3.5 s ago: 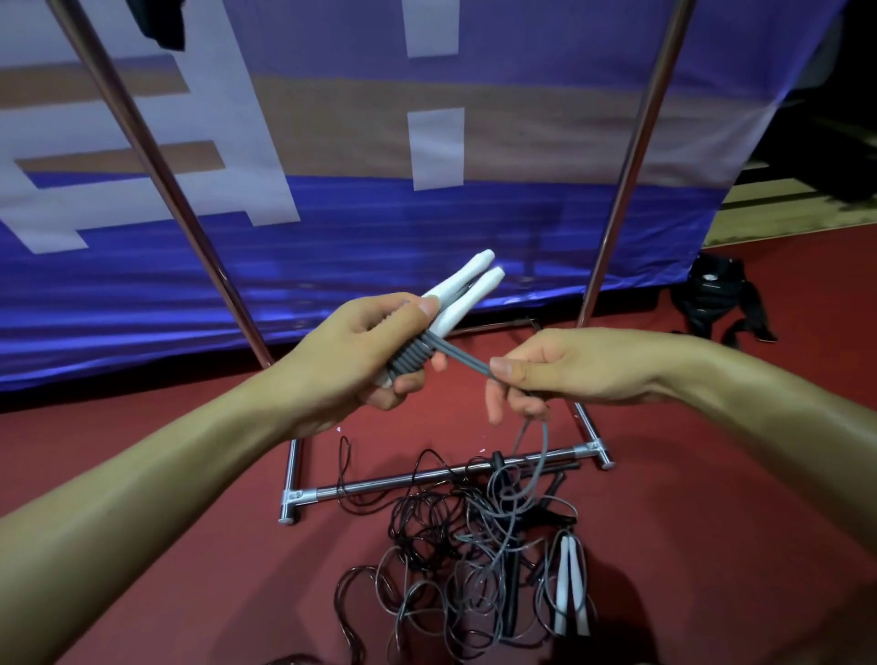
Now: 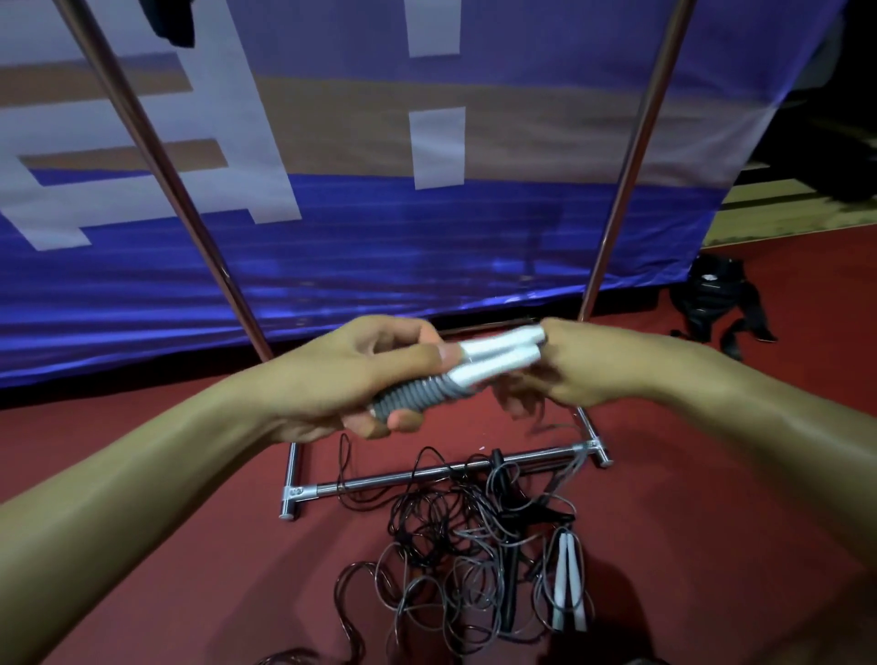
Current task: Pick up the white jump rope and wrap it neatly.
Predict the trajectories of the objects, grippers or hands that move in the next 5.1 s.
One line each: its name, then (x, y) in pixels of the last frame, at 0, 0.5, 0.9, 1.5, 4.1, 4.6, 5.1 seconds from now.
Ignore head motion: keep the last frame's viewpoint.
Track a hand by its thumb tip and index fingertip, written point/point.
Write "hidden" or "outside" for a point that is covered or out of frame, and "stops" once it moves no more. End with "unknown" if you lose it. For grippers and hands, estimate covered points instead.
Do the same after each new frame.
gray jump rope with white handles: (445, 381) (443, 434) (423, 390) (415, 344) (400, 414) (447, 399) (430, 368)
left hand: (455, 360)/(438, 375) (468, 438)/(455, 435) (438, 365)/(442, 373) (433, 295)/(414, 317) (440, 394)/(431, 399) (484, 350)/(473, 378) (460, 321)/(466, 344)
right hand: (504, 379)/(509, 406) (456, 370)/(478, 380) unknown

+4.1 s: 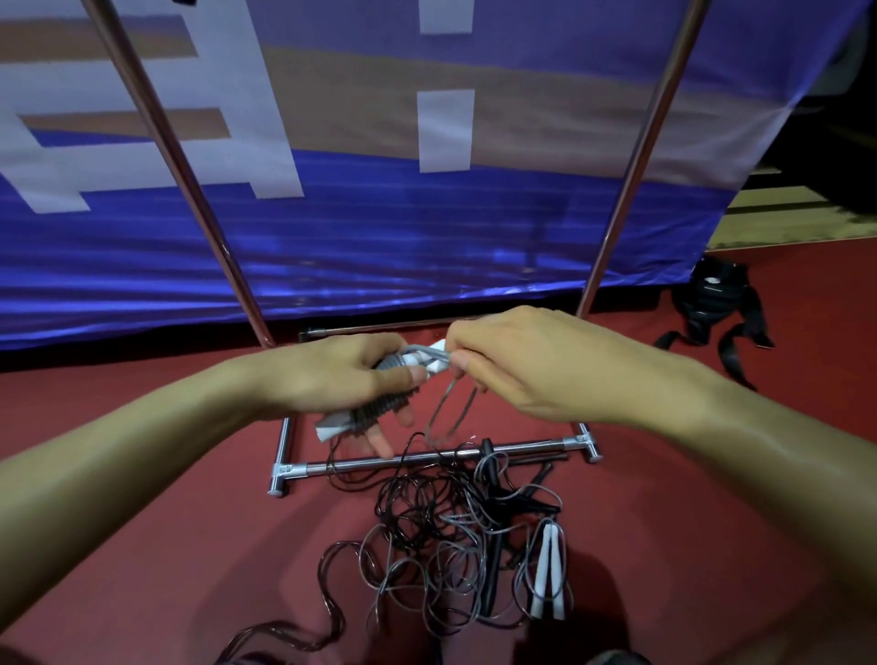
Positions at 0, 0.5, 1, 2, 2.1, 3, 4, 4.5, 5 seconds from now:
gray jump rope with white handles: (388, 391) (436, 379) (421, 347) (416, 426) (409, 435) (401, 361) (400, 423) (391, 444) (379, 400)
left hand: (430, 374)/(421, 379) (476, 332)/(464, 360) (453, 300)/(458, 325) (456, 409)/(468, 415) (460, 422)/(463, 433) (436, 311)/(446, 339) (457, 402)/(473, 417) (452, 438)/(447, 442) (435, 362)/(452, 358)
right hand: (445, 354)/(454, 370) (480, 370)/(499, 382) (470, 321)/(465, 358) unknown

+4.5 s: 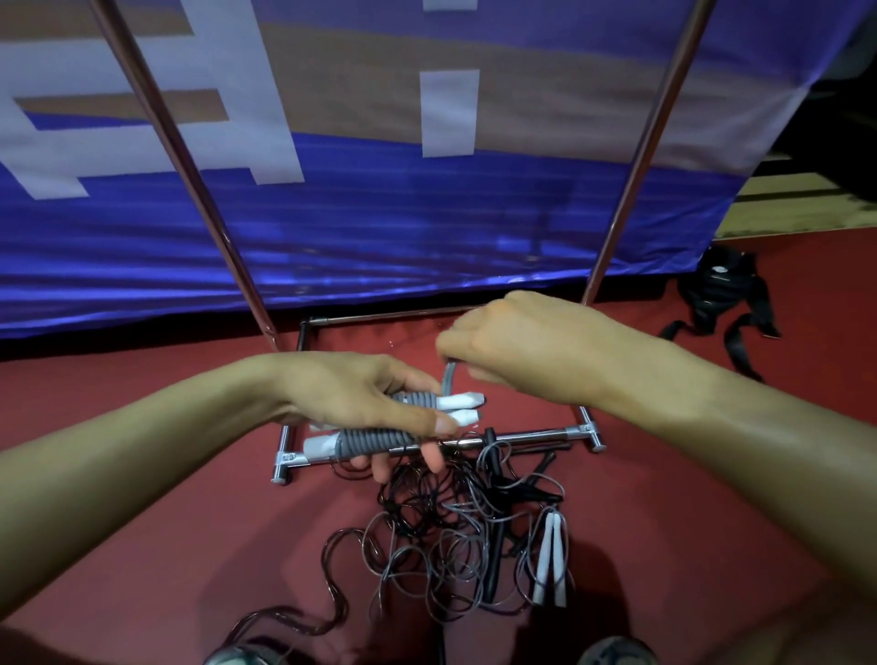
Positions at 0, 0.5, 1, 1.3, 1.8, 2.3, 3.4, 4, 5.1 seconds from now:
gray jump rope with white handles: (393, 432) (380, 388) (386, 348) (394, 346) (393, 411) (384, 406) (391, 347) (393, 352) (413, 400)
left hand: (455, 426)/(449, 430) (438, 348)/(455, 346) (434, 282)/(434, 324) (433, 283)/(437, 322) (465, 380)/(455, 407) (457, 375)/(442, 392) (438, 274)/(429, 311) (445, 282)/(439, 315) (482, 337)/(466, 389)
right hand: (473, 354)/(454, 352) (447, 339)/(458, 338) (450, 313)/(451, 334) (455, 336)/(463, 358) (466, 352)/(461, 350) (459, 352)/(460, 334) (464, 321)/(478, 320) (463, 336)/(474, 360) (458, 369)/(470, 343)

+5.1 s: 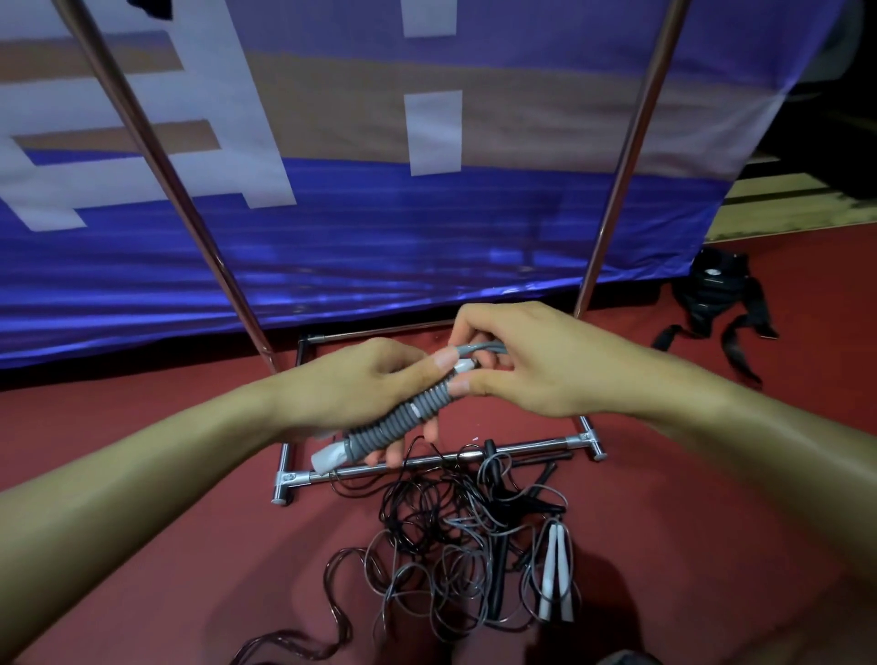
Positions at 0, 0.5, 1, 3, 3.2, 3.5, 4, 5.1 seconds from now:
gray jump rope with white handles: (401, 418) (388, 399) (414, 321) hidden (393, 401) (394, 399) (415, 386) (409, 433)
left hand: (466, 354)/(453, 405) (442, 335)/(433, 366) (426, 318)/(424, 284) unknown
right hand: (445, 386)/(457, 360) (433, 347)/(439, 347) (465, 291)/(448, 306) unknown

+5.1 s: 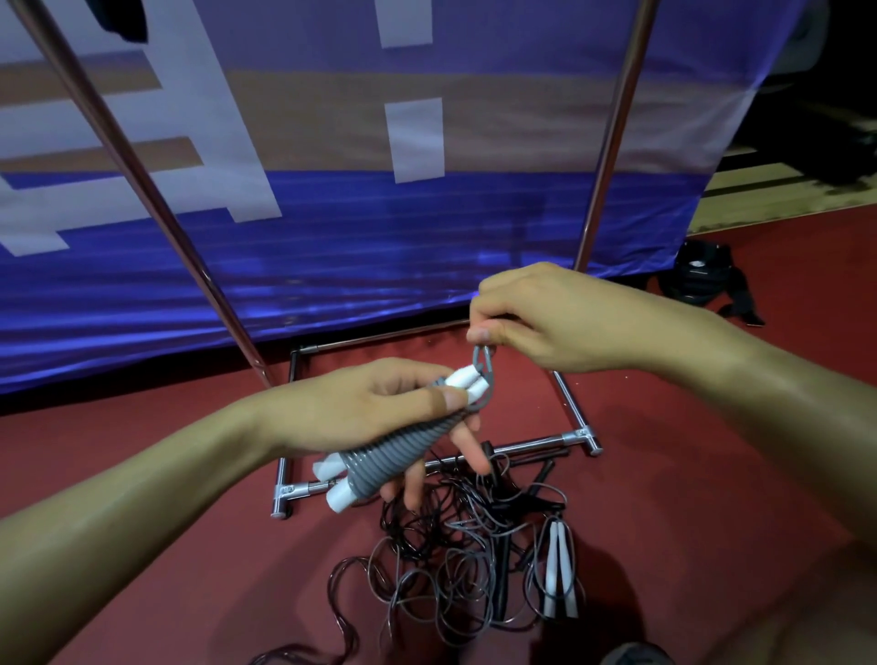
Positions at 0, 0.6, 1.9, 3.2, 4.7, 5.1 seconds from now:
gray jump rope with white handles: (404, 441) (380, 430) (403, 377) (408, 395) (355, 459) (352, 461)
left hand: (471, 397)/(468, 426) (449, 380)/(462, 383) (461, 367)/(439, 329) (467, 359)/(430, 341) (421, 410)/(421, 379) (433, 436)/(414, 403)
right hand: (460, 330)/(486, 347) (443, 352)/(444, 371) (493, 273)/(485, 295) (468, 290)/(469, 336) (446, 393)/(444, 390) (440, 404)/(439, 395)

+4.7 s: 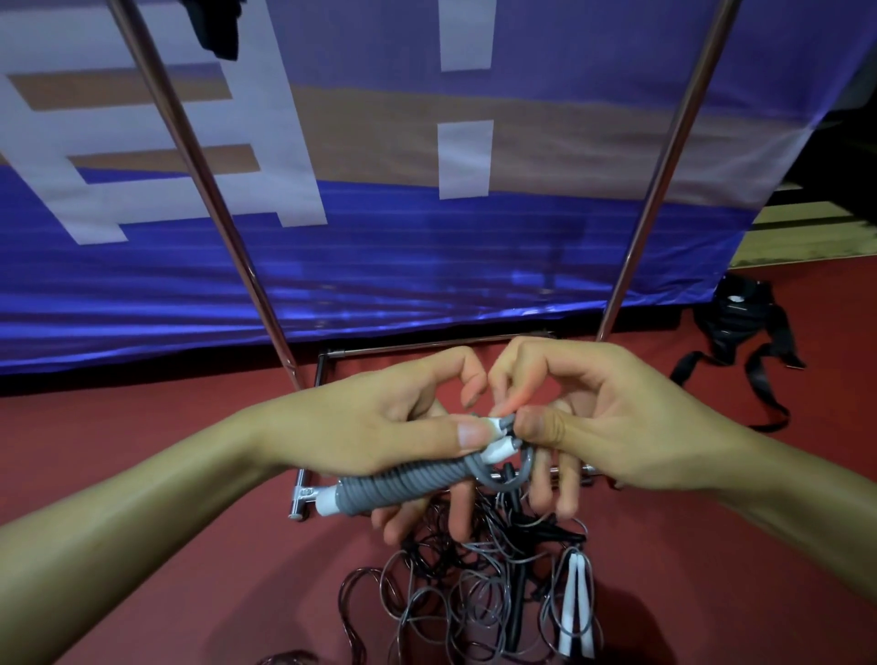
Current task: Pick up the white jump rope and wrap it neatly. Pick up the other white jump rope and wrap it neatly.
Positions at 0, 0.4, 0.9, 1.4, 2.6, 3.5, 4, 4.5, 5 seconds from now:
gray jump rope with white handles: (415, 477) (413, 478) (424, 457) (416, 467) (398, 211) outside outside stops
gray jump rope with white handles: (575, 603) (575, 603) (575, 603) (575, 603) (575, 603) (575, 603) (575, 603) (575, 603) (566, 586)
left hand: (480, 433)/(483, 402) (494, 461)/(473, 425) (496, 459)/(468, 419) (488, 454)/(462, 422) (462, 73)/(430, 132) outside (325, 24)/(327, 31) (426, 489)/(425, 495) (473, 546)/(475, 550)
right hand: (511, 419)/(506, 415) (511, 432)/(499, 420) (513, 439)/(494, 426) (495, 442)/(492, 431) outside outside outside (516, 461)/(507, 467) (568, 579)/(586, 593)

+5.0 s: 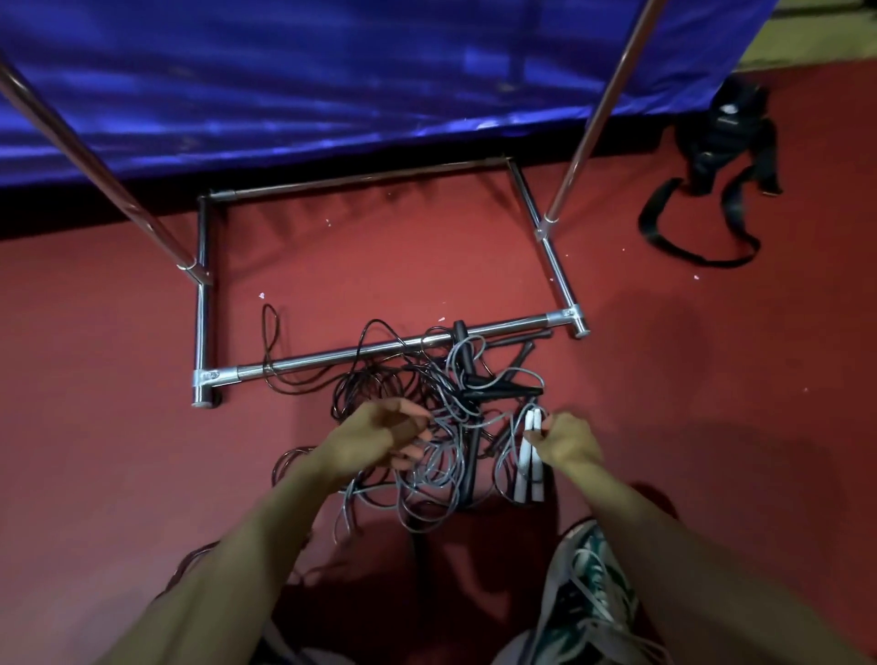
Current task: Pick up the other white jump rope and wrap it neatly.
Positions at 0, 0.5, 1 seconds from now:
gray jump rope with white handles: (529, 455) (614, 414) hidden
left hand: (421, 423)/(423, 424) (498, 374)/(497, 361) (538, 181)/(527, 205)
right hand: (524, 434)/(540, 444) (540, 362)/(539, 376) (592, 240)/(639, 301)

